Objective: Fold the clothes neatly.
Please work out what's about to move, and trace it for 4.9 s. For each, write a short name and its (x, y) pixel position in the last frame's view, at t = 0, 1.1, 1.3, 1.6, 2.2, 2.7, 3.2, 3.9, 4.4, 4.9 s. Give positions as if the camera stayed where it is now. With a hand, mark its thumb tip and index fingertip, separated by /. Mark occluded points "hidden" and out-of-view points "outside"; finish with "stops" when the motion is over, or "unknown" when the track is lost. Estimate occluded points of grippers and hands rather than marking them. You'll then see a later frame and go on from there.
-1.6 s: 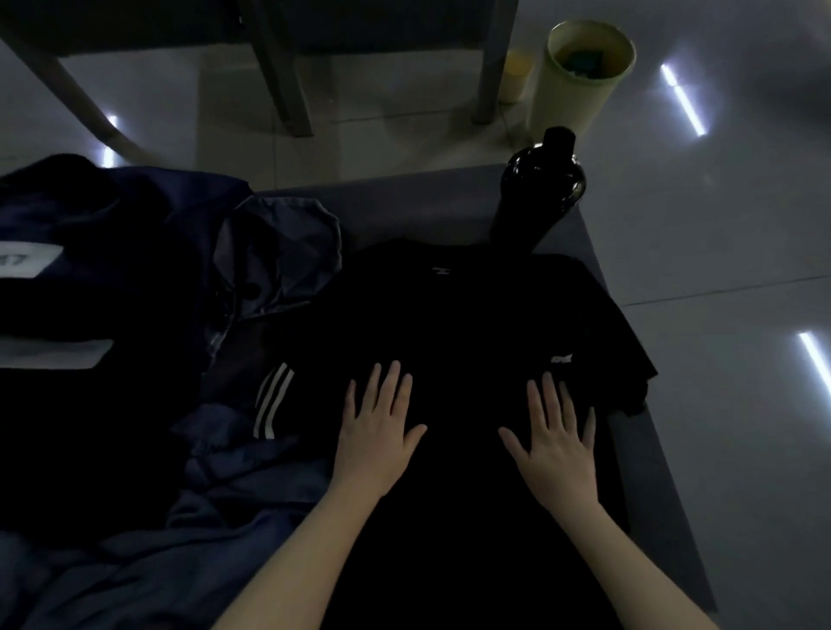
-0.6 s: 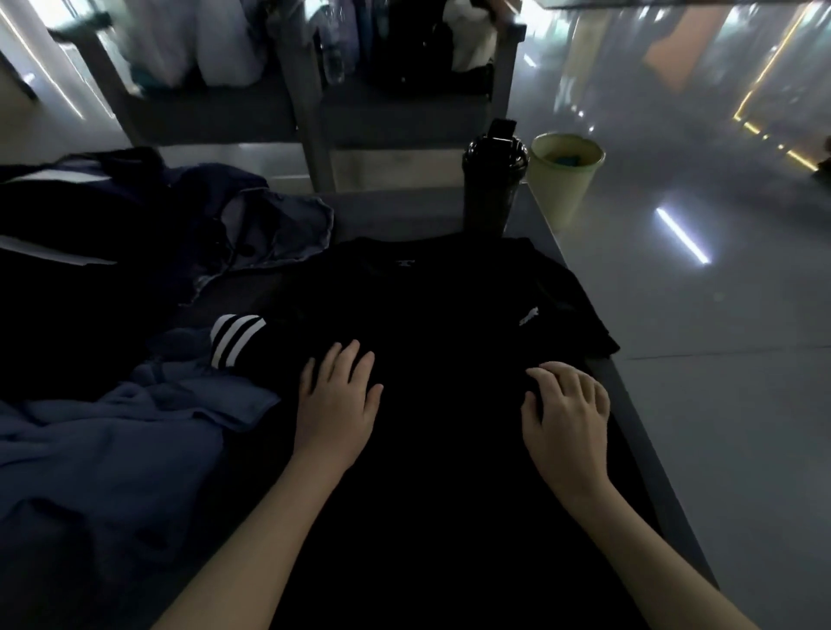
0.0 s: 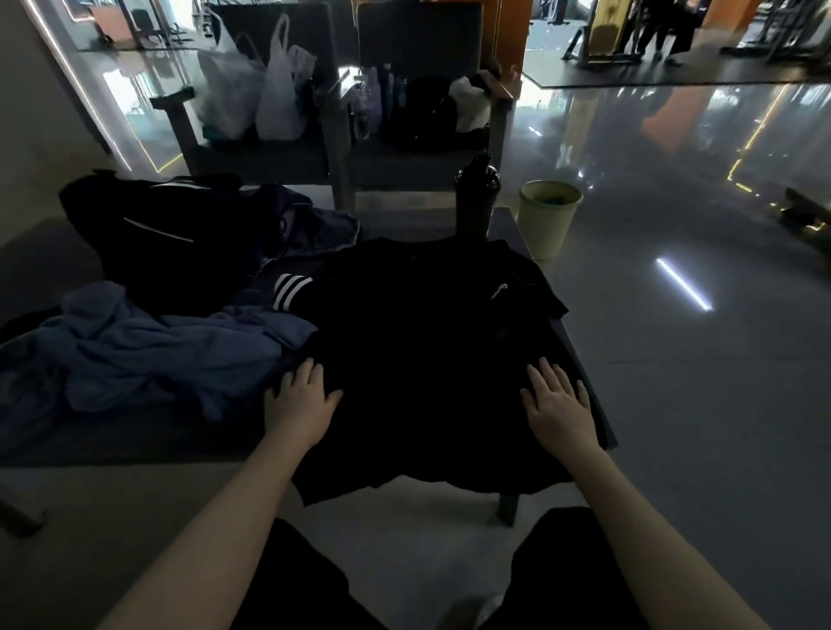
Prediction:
black T-shirt with white sleeve stripes: (422, 364) (430, 350) (427, 356) (430, 356) (427, 382) (419, 384) (417, 346) (429, 341) (423, 338) (426, 332)
left hand: (341, 386)/(316, 361) (332, 346)/(301, 328) (350, 396)/(331, 381) (311, 379)/(315, 379) (314, 417)/(290, 408) (230, 444)/(234, 421) (223, 396)/(237, 334) (300, 303)/(294, 302) (299, 372)/(275, 379) (275, 346)/(284, 342)
right hand: (525, 388)/(533, 361) (568, 342)/(565, 337) (524, 406)/(528, 369) (555, 391)/(558, 393) (625, 423)/(602, 404) (625, 501)/(609, 419) (630, 445)/(602, 389) (554, 342)/(560, 335) (556, 414)/(582, 412) (614, 385)/(614, 389)

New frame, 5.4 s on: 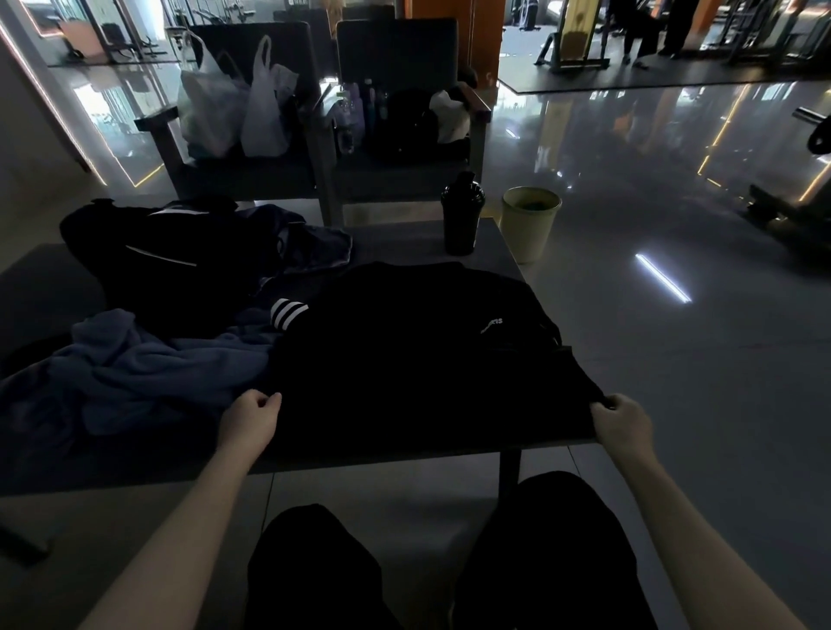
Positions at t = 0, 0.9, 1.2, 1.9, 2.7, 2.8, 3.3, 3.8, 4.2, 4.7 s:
black T-shirt with white sleeve stripes: (426, 361) (429, 360) (425, 365) (410, 372) (412, 354) (411, 356) (412, 357) (412, 363) (414, 363) (411, 370)
left hand: (275, 391)/(271, 404) (335, 327)/(326, 333) (390, 337)/(390, 317) (494, 334)/(486, 313) (504, 281)/(476, 287) (505, 304)/(483, 295) (461, 286)/(455, 279) (474, 310)/(470, 290) (416, 307)/(412, 292) (328, 297)/(304, 304)
right hand: (600, 408)/(598, 415) (557, 321)/(561, 320) (540, 345)/(540, 340) (560, 336)/(548, 349) (514, 346)/(503, 345) (516, 345)/(509, 335) (525, 344)/(519, 348) (509, 343)/(511, 345) (459, 324)/(455, 320) (396, 320)/(406, 298)

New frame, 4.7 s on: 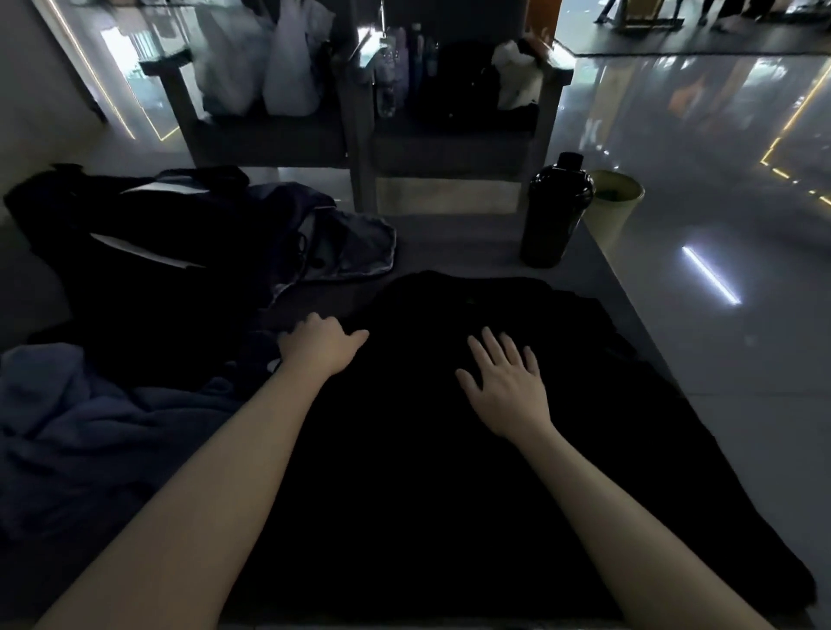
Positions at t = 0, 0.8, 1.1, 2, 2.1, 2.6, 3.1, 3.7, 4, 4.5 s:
black T-shirt with white sleeve stripes: (480, 448) (489, 442) (490, 443) (495, 445) (498, 445) (496, 444) (493, 440) (504, 445) (504, 445) (511, 448)
left hand: (366, 327)/(331, 330) (298, 290)/(288, 299) (272, 335)/(239, 323) (433, 322)/(407, 304) (411, 367)/(390, 329) (399, 382)/(390, 369) (397, 425)/(387, 395) (393, 412)/(377, 367) (407, 498)/(391, 443) (379, 623)/(397, 514)
right hand: (461, 367)/(473, 332) (461, 367)/(474, 332) (462, 367)/(474, 332) (460, 366)/(474, 331) (461, 366)/(474, 331) (466, 366)/(471, 334) (395, 325)/(401, 327) (447, 387)/(449, 357) (489, 466)/(495, 417) outside/(638, 517)

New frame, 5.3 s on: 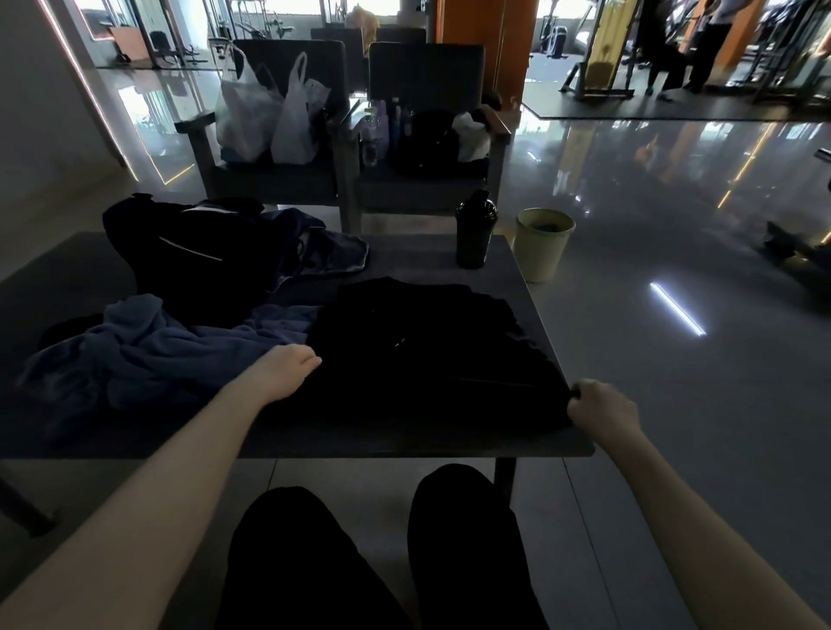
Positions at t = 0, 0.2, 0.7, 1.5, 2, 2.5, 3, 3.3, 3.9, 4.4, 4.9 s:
black T-shirt with white sleeve stripes: (428, 357) (434, 358) (426, 344) (425, 353) (425, 353) (425, 353) (425, 353) (428, 365) (449, 358) (455, 358) (461, 357)
left hand: (321, 357)/(313, 373) (335, 367)/(308, 372) (323, 278)/(320, 281) (392, 307)/(384, 296) (387, 319)/(381, 301) (396, 335)/(386, 327) (339, 372)/(333, 361) (328, 370)/(299, 388) (380, 358)/(385, 347) (415, 356)/(407, 339) (420, 368)/(417, 340)
right hand: (581, 401)/(578, 398) (577, 365)/(573, 371) (548, 298)/(546, 299) (451, 316)/(457, 308) (440, 324)/(456, 305) (459, 342)/(474, 320) (454, 363)/(475, 342) (451, 377)/(467, 353) (451, 380)/(465, 353) stops

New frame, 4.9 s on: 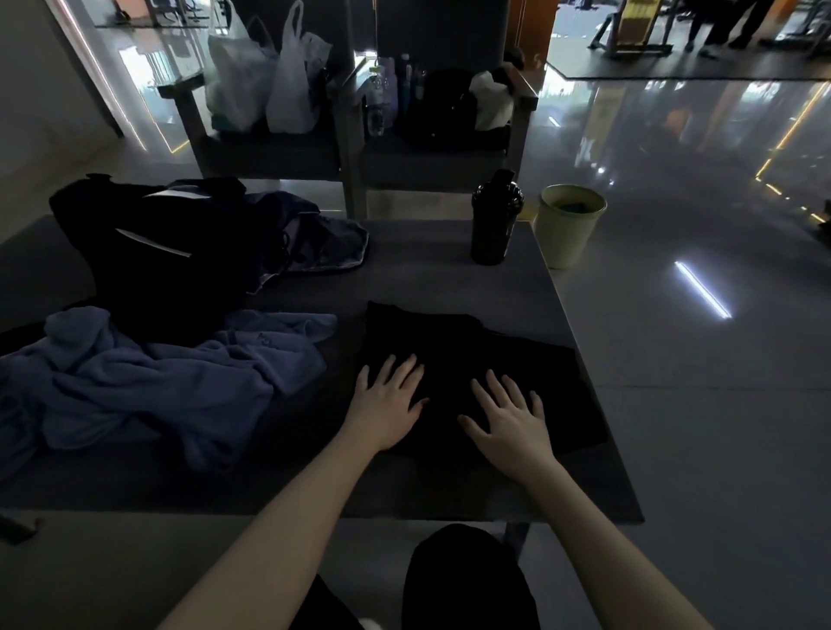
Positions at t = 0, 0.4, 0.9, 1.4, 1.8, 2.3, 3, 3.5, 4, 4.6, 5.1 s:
black T-shirt with white sleeve stripes: (474, 386) (465, 381) (452, 386) (440, 385) (434, 405) (433, 388) (435, 394) (433, 400) (428, 375) (429, 359) (431, 368)
left hand: (423, 398)/(420, 360) (431, 358)/(413, 350) (427, 342)/(430, 328) (431, 435)/(427, 406) (375, 493)/(400, 453) (374, 399)/(368, 415) (377, 460)/(389, 413) (375, 407)/(375, 389) (376, 330)/(374, 330) (386, 345)/(368, 334) (380, 335)/(361, 327)
right hand: (460, 413)/(474, 373) (470, 421)/(485, 381) (477, 430)/(479, 386) (452, 435)/(471, 392) (454, 466)/(464, 423) (464, 461)/(475, 431) (445, 472)/(447, 422) (476, 438)/(482, 419) (481, 342)/(477, 343) (456, 328)/(462, 308) (478, 334)/(485, 363)

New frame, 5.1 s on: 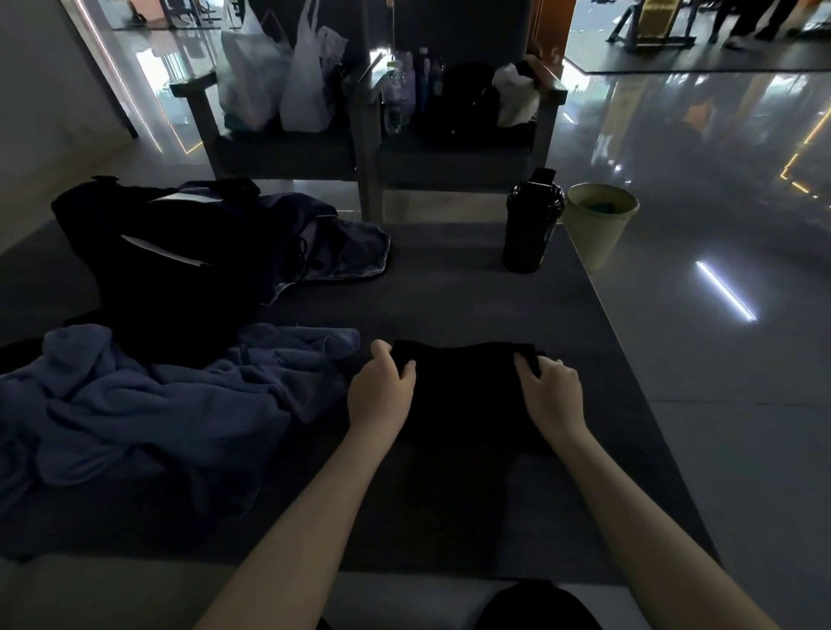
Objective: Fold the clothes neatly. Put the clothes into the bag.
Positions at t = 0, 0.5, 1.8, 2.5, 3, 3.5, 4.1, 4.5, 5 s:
black T-shirt with white sleeve stripes: (467, 394) (467, 402) (402, 457) (295, 336) (258, 289) (182, 195) (111, 235) (113, 242) (115, 232)
navy duffel bag with white label: (201, 262) (201, 262) (201, 262) (201, 262) (201, 262) (201, 262) (201, 262) (222, 239) (205, 213)
left hand: (410, 356)/(388, 345) (425, 356)/(409, 315) (346, 402)/(356, 350) (205, 295)/(210, 279) (205, 299)/(207, 280) (109, 195)/(123, 202) (133, 191)/(148, 195) (174, 211)/(186, 204) (178, 147)/(180, 153)
right hand: (521, 354)/(530, 390) (474, 383)/(477, 355) (385, 431)/(388, 414) (302, 316)/(303, 316) (281, 254)/(290, 260) (223, 154)/(231, 168) (177, 192)/(196, 199) (163, 210)/(170, 215) (159, 188)/(182, 210)

